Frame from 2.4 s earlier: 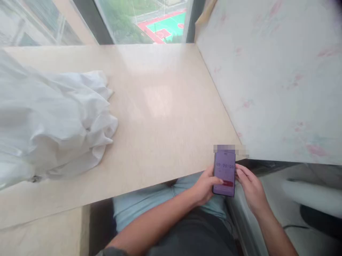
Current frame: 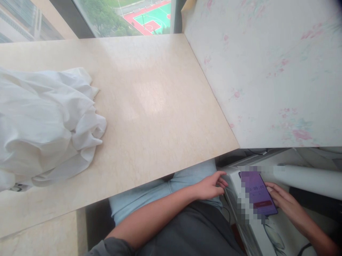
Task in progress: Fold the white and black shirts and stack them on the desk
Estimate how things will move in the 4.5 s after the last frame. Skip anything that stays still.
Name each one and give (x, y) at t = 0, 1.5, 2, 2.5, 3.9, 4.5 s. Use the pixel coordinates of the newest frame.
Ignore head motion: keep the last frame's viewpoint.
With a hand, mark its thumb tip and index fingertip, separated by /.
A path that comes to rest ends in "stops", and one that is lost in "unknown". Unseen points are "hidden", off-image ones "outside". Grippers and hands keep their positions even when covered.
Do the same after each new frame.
white T-shirt with small chest logo: (29, 122) outside (121, 119) (183, 117) (134, 161) (139, 153)
left hand: (223, 196)/(229, 175) (30, 153)/outside unknown
right hand: (267, 188)/(262, 185) (156, 135)/(152, 137) (157, 137)/(153, 139) (210, 126)/(208, 117) (162, 179)/(155, 178) (161, 205)/(147, 200)

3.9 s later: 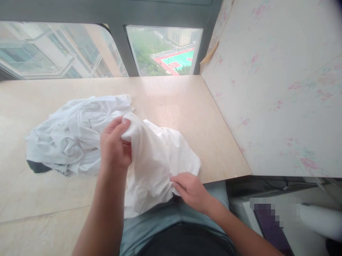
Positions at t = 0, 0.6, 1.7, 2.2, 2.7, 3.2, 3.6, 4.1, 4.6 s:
white T-shirt with small chest logo: (158, 164) (160, 160) (164, 154) (164, 152) (165, 140) (172, 134) (173, 141) (165, 143) (167, 137)
left hand: (128, 124)/(128, 122) (148, 159)/(159, 147) (148, 149)/(144, 154) (144, 140)/(137, 130) (130, 139)/(126, 136) (172, 146)/(172, 138) (163, 140)/(161, 133) (194, 155)/(194, 150) (199, 166)/(191, 167)
right hand: (175, 188)/(169, 186) (174, 210)/(162, 201) (195, 143)/(190, 140) (208, 132)/(202, 129) (212, 111)/(208, 105) (192, 134)/(186, 127) (209, 135)/(205, 133) (177, 131)/(170, 122) (191, 102)/(181, 98)

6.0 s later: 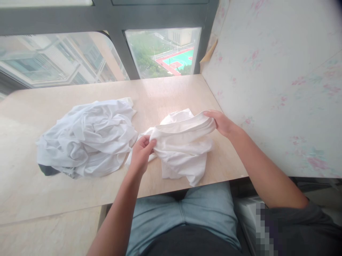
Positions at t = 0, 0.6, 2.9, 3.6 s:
white T-shirt with small chest logo: (181, 146) (182, 147) (155, 87) (167, 154)
left hand: (156, 139)/(155, 139) (175, 141)/(180, 139) outside (127, 117)/(124, 124)
right hand: (203, 113)/(203, 117) (211, 131)/(209, 128) unknown

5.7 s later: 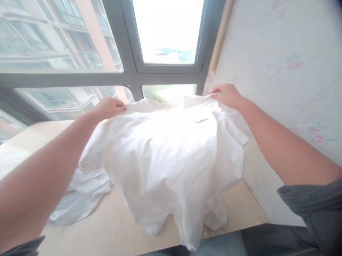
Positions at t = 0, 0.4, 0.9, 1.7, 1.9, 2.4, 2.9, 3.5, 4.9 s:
white T-shirt with small chest logo: (171, 164) (171, 190) (171, 183) (170, 174) (168, 166) (170, 175) (172, 175) (170, 175) (173, 180)
left hand: (126, 108)/(123, 110) (143, 146)/(142, 146) (153, 135)/(152, 137) (154, 131)/(154, 134) (147, 129)/(146, 133) (150, 131)/(150, 132) (157, 126)/(156, 125) (130, 184)/(129, 180) (98, 206)/(103, 201)
right hand: (213, 91)/(212, 93) (203, 138)/(201, 136) (187, 131)/(191, 135) (184, 126)/(190, 131) (190, 122)/(194, 127) (185, 126)/(186, 128) (185, 121)/(187, 119) (209, 142)/(209, 137) (267, 195)/(265, 191)

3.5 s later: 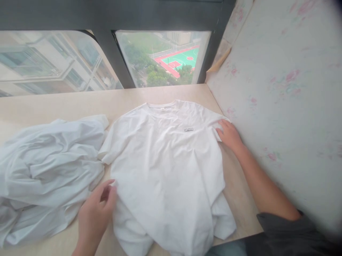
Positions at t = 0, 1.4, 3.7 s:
white T-shirt with small chest logo: (167, 171) (171, 192) (175, 191)
left hand: (116, 189)/(115, 182) outside/(70, 234) outside
right hand: (217, 129)/(216, 122) (315, 234)/(305, 220) (300, 240)/(290, 224)

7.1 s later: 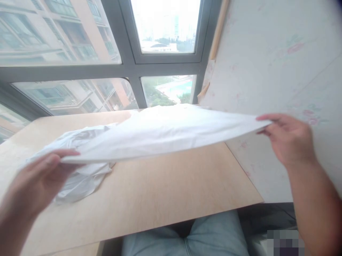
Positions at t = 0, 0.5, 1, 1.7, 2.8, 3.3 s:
white T-shirt with small chest logo: (171, 132) (171, 152) (171, 155) (170, 158) (171, 165) (171, 165)
right hand: (264, 121)/(256, 118) (231, 179)/(228, 180) (235, 181)/(232, 181) (237, 187)/(235, 189) (220, 167)/(218, 163) (202, 158)/(201, 149)

